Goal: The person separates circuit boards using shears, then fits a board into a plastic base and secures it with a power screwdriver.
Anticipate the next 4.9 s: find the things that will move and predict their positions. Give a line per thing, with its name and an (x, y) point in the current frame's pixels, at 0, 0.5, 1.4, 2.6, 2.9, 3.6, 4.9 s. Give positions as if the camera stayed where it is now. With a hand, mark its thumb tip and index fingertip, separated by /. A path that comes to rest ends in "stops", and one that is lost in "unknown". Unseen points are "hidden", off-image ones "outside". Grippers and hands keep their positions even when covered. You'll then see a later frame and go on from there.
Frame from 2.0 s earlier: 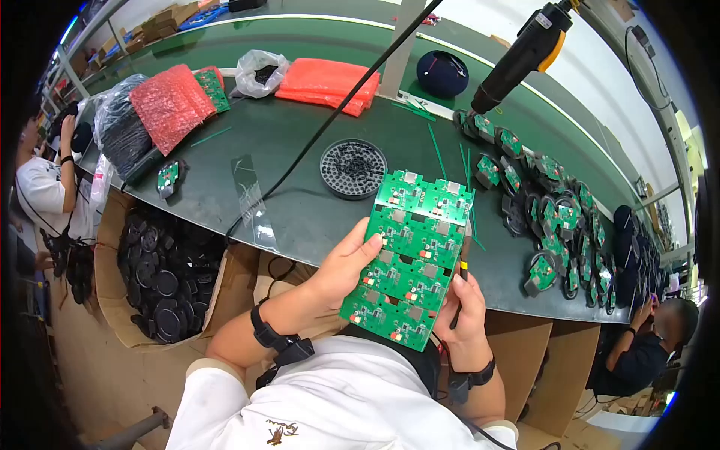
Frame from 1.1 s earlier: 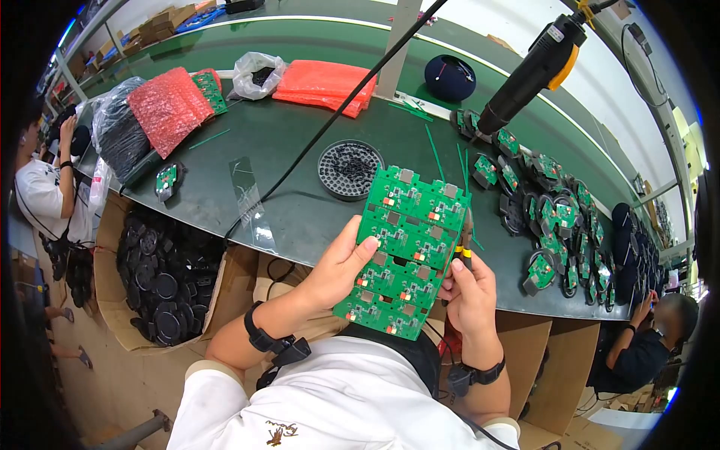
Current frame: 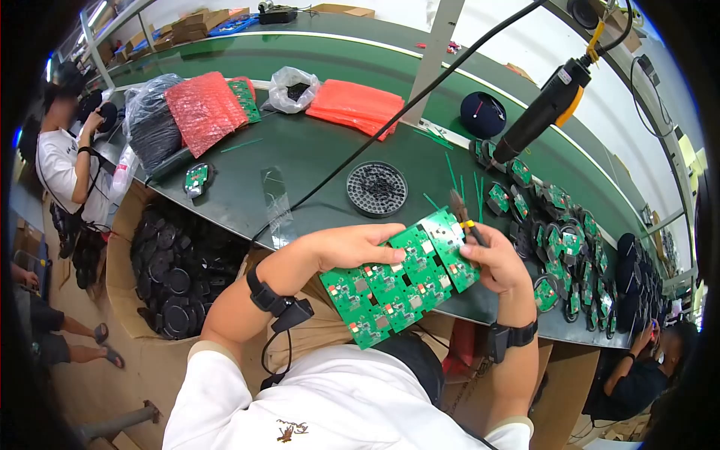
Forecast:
green circuit board panel: (399, 278) (428, 215) (414, 216) (417, 213) (421, 219) (424, 226) (425, 235)
yellow and black shears: (465, 220) (484, 266) (455, 296) (456, 282) (457, 277) (460, 279) (466, 259)
thin green edge strip: hidden hidden (455, 224) (455, 221) (461, 230) (462, 234) (460, 247)
left hand: (407, 257)/(418, 250) (376, 208)/(398, 188) (402, 201)/(399, 166) (403, 200)/(401, 165) (408, 209)/(408, 173) (410, 213)/(411, 180) (412, 222)/(411, 180)
right hand: (461, 248)/(452, 228) (452, 266)/(465, 243) (438, 315)/(439, 289) (441, 302)/(441, 279) (441, 295)/(443, 272) (447, 301)/(440, 274) (455, 279)/(446, 253)

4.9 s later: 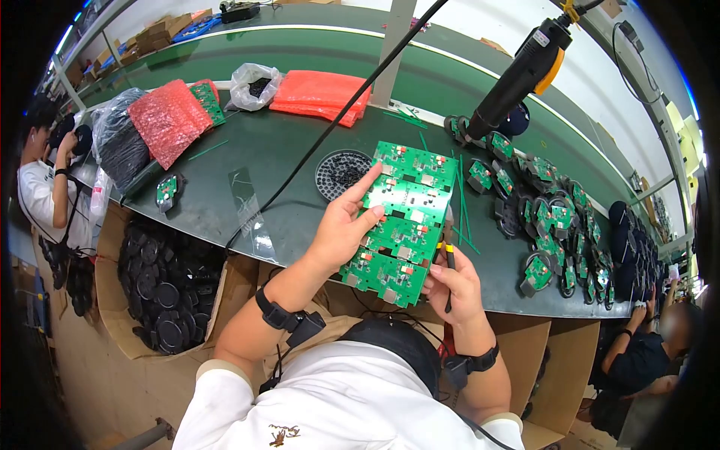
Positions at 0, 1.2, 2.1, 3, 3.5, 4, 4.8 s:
green circuit board panel: (401, 224) (405, 233) (364, 227) (372, 231) (255, 214) hidden hidden
yellow and black shears: (448, 245) (459, 226) (438, 197) hidden hidden (423, 179) (423, 179)
thin green edge strip: (440, 233) (446, 254) (430, 205) hidden hidden hidden hidden
small green circuit board: hidden hidden hidden hidden hidden (262, 159) (240, 154)
small green circuit board: hidden hidden hidden hidden hidden (291, 150) (269, 136)
left hand: (384, 211)/(381, 166) (389, 219)/(386, 176) (349, 215)/(340, 173) (359, 218)/(357, 173) (240, 188)/(248, 150) (265, 137)/(232, 105) (242, 154)/(235, 146)
right hand: (437, 267)/(426, 240) (451, 243)/(441, 225) (434, 217)/(428, 206) (414, 174)/(406, 168) (401, 145)/(402, 135) (358, 162)/(359, 154) (334, 188)/(333, 182)

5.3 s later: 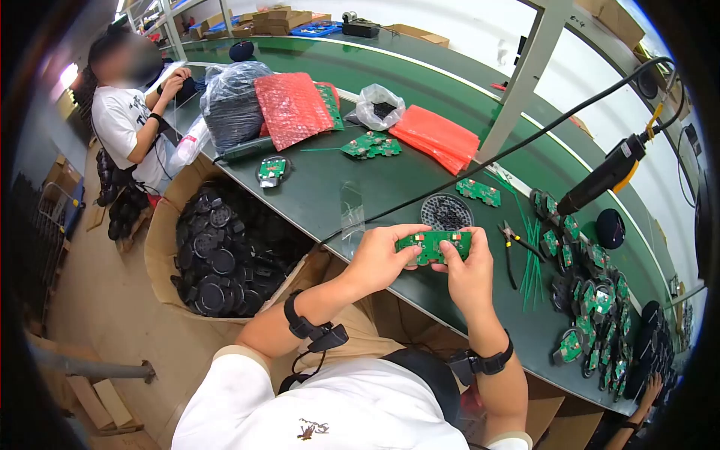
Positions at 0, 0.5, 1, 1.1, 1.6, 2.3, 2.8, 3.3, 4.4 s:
small green circuit board: (468, 188) (468, 188) (468, 188) (468, 188) (468, 188) (468, 188) (468, 188) (468, 188) (491, 189)
small green circuit board: (415, 249) (417, 256) (384, 184) stops
small green circuit board: (453, 246) (451, 256) (446, 173) (436, 177) stops
small green circuit board: (358, 147) (358, 147) (358, 147) (358, 147) (347, 143) (427, 279) (404, 251) (349, 165) (342, 165)
small green circuit board: (376, 139) (376, 139) (376, 139) (376, 139) (371, 133) (460, 279) (477, 254) (505, 183) (495, 174)
left hand: (419, 248)/(428, 228) (417, 258)/(434, 242) (388, 183)/(383, 171) (386, 176)/(379, 164) (347, 156)/(336, 130) (431, 282)/(440, 263) (407, 253)/(422, 231) (349, 160)/(346, 152) (471, 231)/(469, 229)
right hand: (444, 241)/(453, 234) (450, 250)/(450, 239) (448, 174)/(458, 168) (440, 178)/(449, 173) (468, 204)/(469, 208) (452, 273)/(460, 267) (476, 248)/(475, 237) (508, 188)/(517, 179) (505, 207)/(506, 198)

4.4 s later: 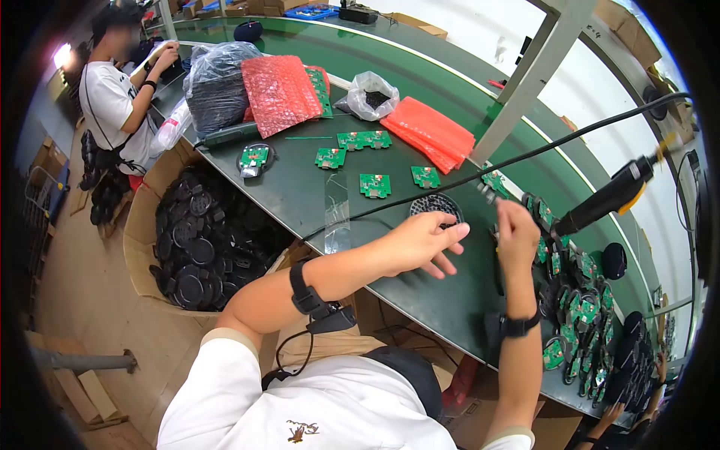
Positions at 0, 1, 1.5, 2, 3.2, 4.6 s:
small green circuit board: (486, 192) (406, 249) (391, 254) (391, 254) (391, 254) (416, 277)
small green circuit board: hidden (477, 223) (477, 193) stops
small green circuit board: (351, 141) (351, 141) (364, 138) (377, 137) (375, 171) (385, 210)
small green circuit board: (378, 139) (378, 139) (378, 139) (401, 126) (468, 203) (446, 142)
left hand: (464, 238)/(461, 234) (410, 252)/(412, 238) (363, 170)/(361, 149) (374, 133)/(378, 136) (373, 166)/(380, 168) (407, 287)/(424, 260)
right hand: (499, 212)/(500, 203) (472, 221)/(476, 215) (476, 193)/(488, 188) (467, 196)/(467, 201) (470, 206)/(463, 205) (434, 292)/(442, 264)

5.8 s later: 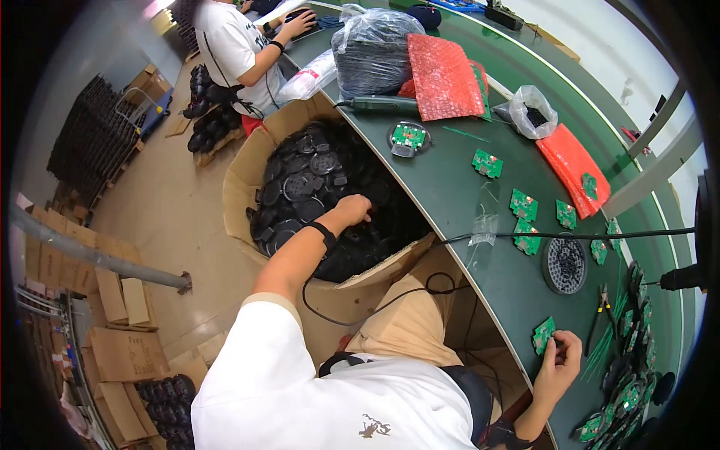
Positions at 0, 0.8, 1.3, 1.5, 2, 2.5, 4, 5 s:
small green circuit board: (543, 335) (542, 334) (543, 333) (542, 334) (542, 334) (544, 336) (559, 349) (559, 351)
round black plastic base: hidden hidden hidden hidden (360, 190) (428, 165) (448, 174) (448, 174)
round black plastic base: hidden hidden hidden hidden (319, 229) (399, 213) (546, 316) (529, 337)
left hand: (368, 227)/(370, 212) (398, 195)/(400, 181) (405, 203)/(402, 196) (380, 204)/(381, 191) (337, 187)/(344, 196) (422, 173)/(403, 175) (530, 338)/(557, 292) (510, 317)/(526, 316)
right hand: (553, 343)/(556, 337) (553, 341)/(558, 337) (552, 343)/(558, 339) (552, 342)/(558, 339) (551, 342)/(558, 338) (550, 345)/(558, 339) (551, 358)/(566, 357) (545, 360)/(569, 351)

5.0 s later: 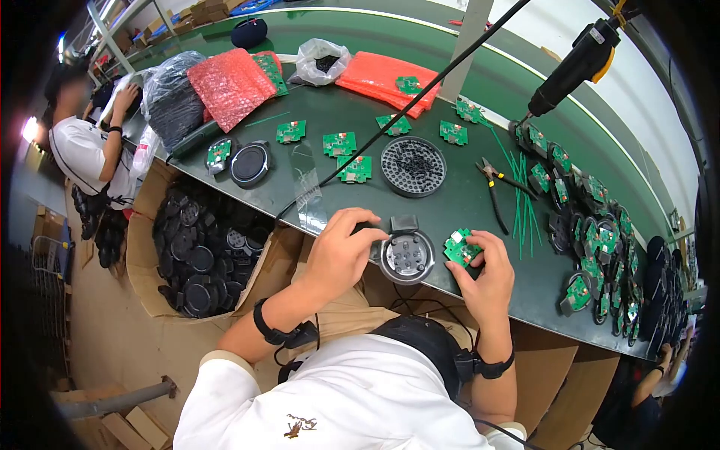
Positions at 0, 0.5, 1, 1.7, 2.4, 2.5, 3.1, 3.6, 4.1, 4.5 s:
small green circuit board: (460, 247) (460, 246) hidden hidden (478, 241) (482, 245) (473, 261) (465, 258) (465, 250) (454, 246)
round black plastic base: (405, 254) (411, 250) (414, 250) (415, 249) (430, 251) (437, 255) (447, 248) (443, 245) stops
left hand: (370, 248)/(382, 237) (393, 283)/(397, 247) (392, 282)/(397, 246) (391, 282)/(396, 244) (414, 278)/(422, 230) (413, 279)/(420, 235) (444, 270)/(446, 242) (447, 277)/(458, 235) (447, 270)/(453, 250) (437, 246)/(440, 224)

